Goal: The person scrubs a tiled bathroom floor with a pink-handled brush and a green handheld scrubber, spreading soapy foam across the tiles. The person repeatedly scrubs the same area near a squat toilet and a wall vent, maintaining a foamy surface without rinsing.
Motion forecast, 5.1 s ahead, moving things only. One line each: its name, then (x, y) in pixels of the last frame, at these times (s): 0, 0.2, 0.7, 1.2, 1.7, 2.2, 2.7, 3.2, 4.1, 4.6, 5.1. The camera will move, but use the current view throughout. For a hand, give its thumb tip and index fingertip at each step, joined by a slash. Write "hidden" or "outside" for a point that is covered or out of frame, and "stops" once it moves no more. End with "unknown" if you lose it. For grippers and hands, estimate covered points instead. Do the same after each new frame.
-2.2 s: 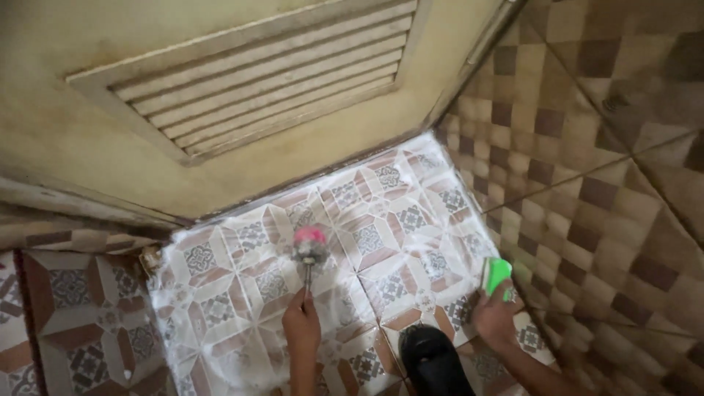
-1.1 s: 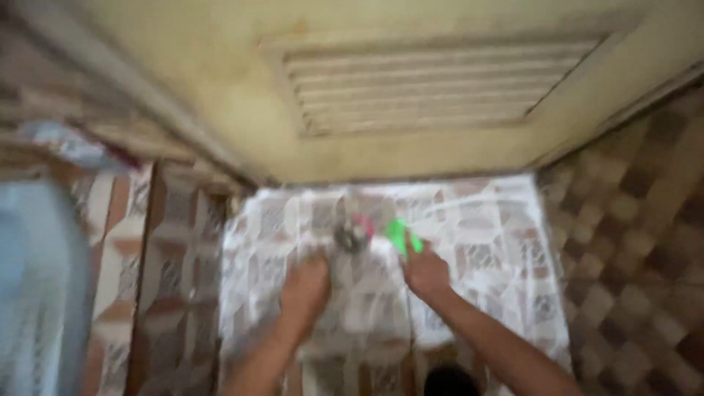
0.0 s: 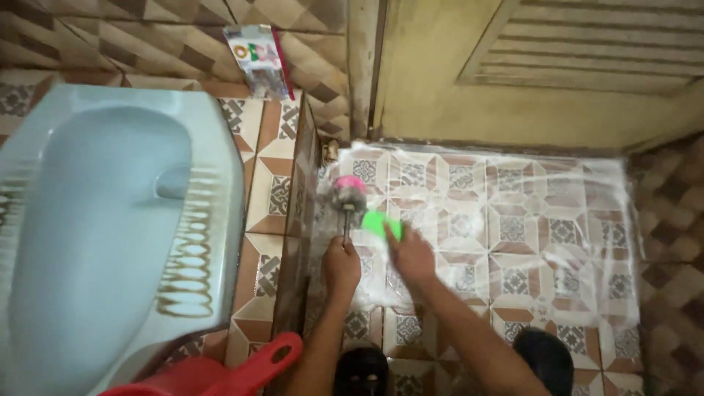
pink-tipped toilet brush: (349, 202) (354, 200) (363, 183) (338, 194) (333, 193) (394, 188) (392, 202) (355, 189) (353, 205) (331, 204) (340, 195)
green handheld scrub brush: (383, 227) (478, 205) (389, 224) (361, 257) (534, 212) (432, 244) (572, 205) (617, 201) (475, 233) (530, 213) (447, 169)
left hand: (346, 242)/(351, 245) (349, 236)/(354, 238) (353, 224)/(355, 229) (335, 234)/(338, 238) (329, 234)/(330, 237) (376, 221)/(375, 221) (375, 249)/(371, 229) (355, 226)/(352, 233) (338, 247)/(338, 247) (323, 246)/(325, 246) (333, 235)/(332, 236)
right hand: (396, 250)/(389, 228) (461, 227)/(474, 213) (403, 251)/(393, 232) (359, 262)/(366, 264) (526, 231)/(536, 228) (447, 265)/(440, 244) (555, 230)/(573, 211) (593, 221)/(618, 204) (469, 264)/(474, 262) (506, 231)/(528, 214) (447, 193)/(465, 181)

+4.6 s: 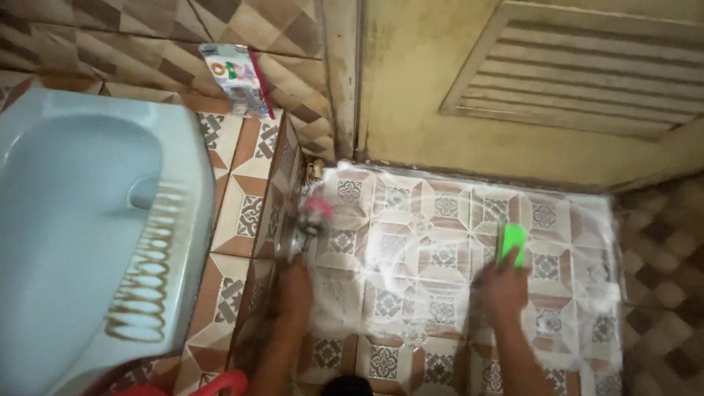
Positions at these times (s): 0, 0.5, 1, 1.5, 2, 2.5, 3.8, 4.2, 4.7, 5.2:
pink-tipped toilet brush: (311, 223) (321, 215) (343, 213) (319, 216) (349, 207) (400, 219) (311, 217) (357, 201) (353, 204) (375, 215)
green handheld scrub brush: (512, 245) (431, 195) (387, 279) (490, 241) (444, 228) (445, 293) (507, 229) (372, 276) (574, 257) (598, 260)
left hand: (300, 267)/(303, 267) (311, 257)/(311, 256) (328, 250)/(332, 251) (310, 256)/(313, 253) (332, 249)/(341, 234) (368, 261)/(376, 241) (303, 260)/(301, 263) (341, 243)/(343, 241) (338, 249)/(341, 241) (350, 256)/(354, 255)
right hand: (488, 262)/(510, 246) (431, 219)/(450, 208) (393, 296)/(397, 278) (480, 264)/(488, 240) (457, 255)/(451, 230) (458, 303)/(456, 290) (490, 257)/(499, 243) (382, 281)/(379, 286) (546, 274)/(570, 256) (563, 275)/(594, 263)

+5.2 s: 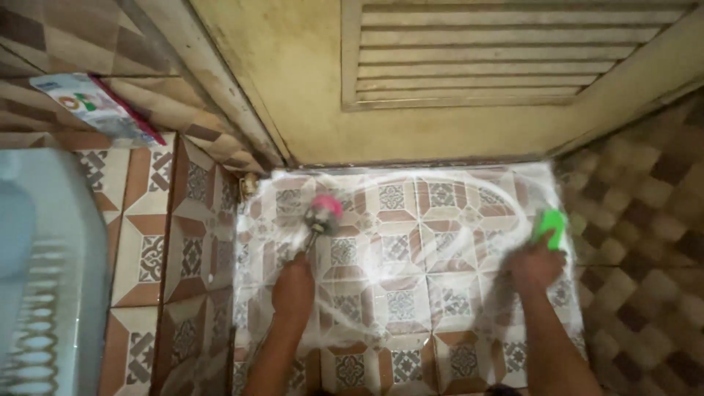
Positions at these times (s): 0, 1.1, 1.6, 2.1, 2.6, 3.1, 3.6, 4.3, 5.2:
pink-tipped toilet brush: (320, 222) (275, 240) (262, 233) (239, 229) (250, 211) (293, 216) (305, 221) (364, 223) (448, 238)
green handheld scrub brush: (549, 230) (335, 253) (394, 199) (440, 239) (288, 233) (558, 244) (560, 197) (559, 291) (567, 231)
left hand: (300, 269)/(304, 267) (267, 293)/(266, 281) (255, 285)/(258, 274) (235, 276)/(243, 272) (247, 264)/(256, 261) (285, 262)/(286, 254) (294, 264)/(295, 257) (345, 261)/(347, 256) (412, 264)/(416, 267)
right hand: (519, 249)/(546, 233) (349, 265)/(353, 266) (388, 226)/(393, 209) (430, 266)/(436, 246) (310, 258)/(301, 247) (538, 264)/(564, 244) (542, 228)/(552, 201) (548, 299)/(572, 301) (549, 260)/(571, 229)

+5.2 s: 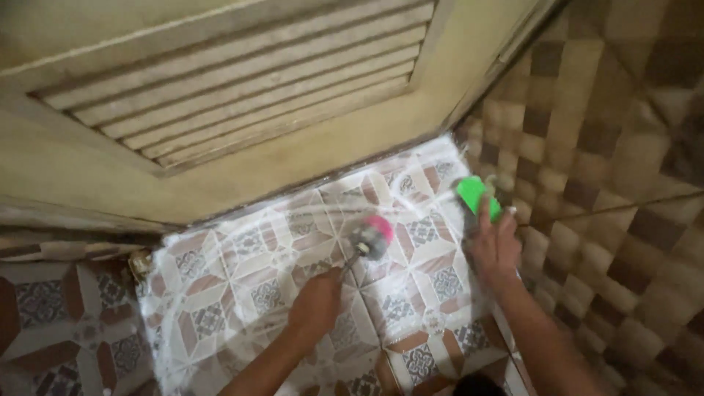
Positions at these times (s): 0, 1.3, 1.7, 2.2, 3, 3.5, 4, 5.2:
pink-tipped toilet brush: (365, 245) (317, 261) (319, 268) (316, 263) (208, 280) (241, 262) (259, 251) (239, 258)
green handheld scrub brush: (479, 198) (493, 264) (461, 196) (461, 185) (424, 216) (360, 269) (459, 157) (376, 193)
left hand: (334, 286)/(342, 286) (292, 303)/(301, 299) (293, 308)/(303, 307) (289, 303)/(298, 295) (201, 331)/(210, 318) (232, 311)/(238, 307) (249, 297)/(257, 292) (231, 307)/(238, 294)
right hand: (471, 233)/(481, 195) (476, 273)/(505, 262) (459, 219)/(470, 195) (452, 202)/(465, 191) (409, 235)/(428, 212) (366, 291)/(363, 265) (462, 180)/(473, 158) (383, 222)/(386, 191)

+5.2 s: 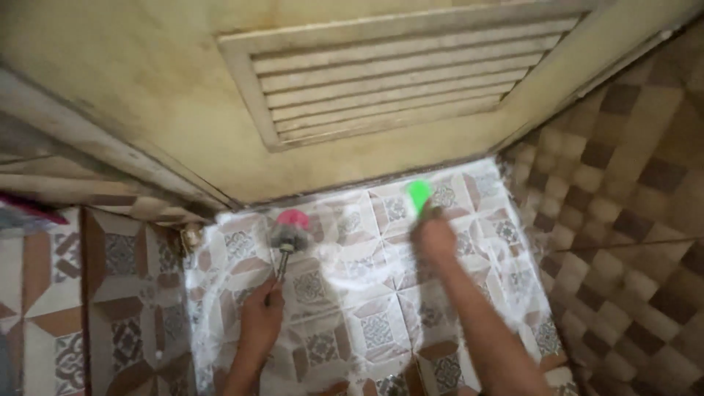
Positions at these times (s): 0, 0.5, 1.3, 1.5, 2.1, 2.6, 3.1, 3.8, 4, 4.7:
pink-tipped toilet brush: (288, 241) (249, 245) (240, 256) (262, 240) (284, 214) (313, 199) (334, 180) (332, 196) (334, 201) (337, 199)
green handheld scrub brush: (420, 199) (348, 241) (372, 226) (454, 247) (421, 186) (385, 129) (370, 153) (379, 143) (383, 140) (386, 167)
left hand: (276, 287)/(281, 276) (244, 296)/(246, 285) (237, 309)/(240, 299) (259, 286)/(267, 279) (263, 229)/(260, 231) (275, 247)/(265, 241) (314, 227)/(301, 227) (319, 250)/(318, 255) (317, 246)/(303, 241) (293, 245)/(277, 241)
right hand: (424, 227)/(430, 198) (363, 267)/(367, 257) (370, 266)/(370, 256) (449, 260)/(462, 262) (420, 226)/(418, 188) (383, 179)/(393, 132) (366, 190)/(382, 134) (368, 177)/(377, 149) (375, 181)/(388, 138) (390, 199)/(399, 167)

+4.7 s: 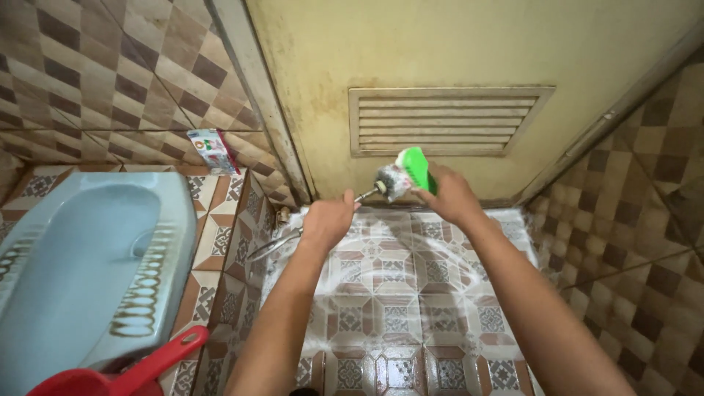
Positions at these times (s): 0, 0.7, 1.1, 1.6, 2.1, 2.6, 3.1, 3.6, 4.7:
pink-tipped toilet brush: (383, 186) (376, 173) (373, 177) (374, 187) (377, 181) (374, 187) (373, 185) (366, 189) (357, 188)
green handheld scrub brush: (415, 169) (407, 173) (423, 162) (427, 167) (414, 173) (402, 186) (406, 175) (396, 186) (425, 170)
left hand: (351, 207)/(342, 205) (356, 195)/(358, 218) (358, 201)/(353, 216) (358, 211)/(351, 215) (360, 205)/(352, 215) (360, 201)/(351, 220) (356, 202)/(351, 215) (359, 203)/(348, 219) (349, 201)/(342, 217)
right hand: (414, 187)/(423, 173) (403, 192)/(415, 172) (412, 172)/(425, 166) (422, 173)/(417, 180) (411, 177)/(412, 172) (399, 196)/(401, 181) (406, 195)/(415, 166) (399, 207)/(409, 184) (410, 183)/(425, 175)

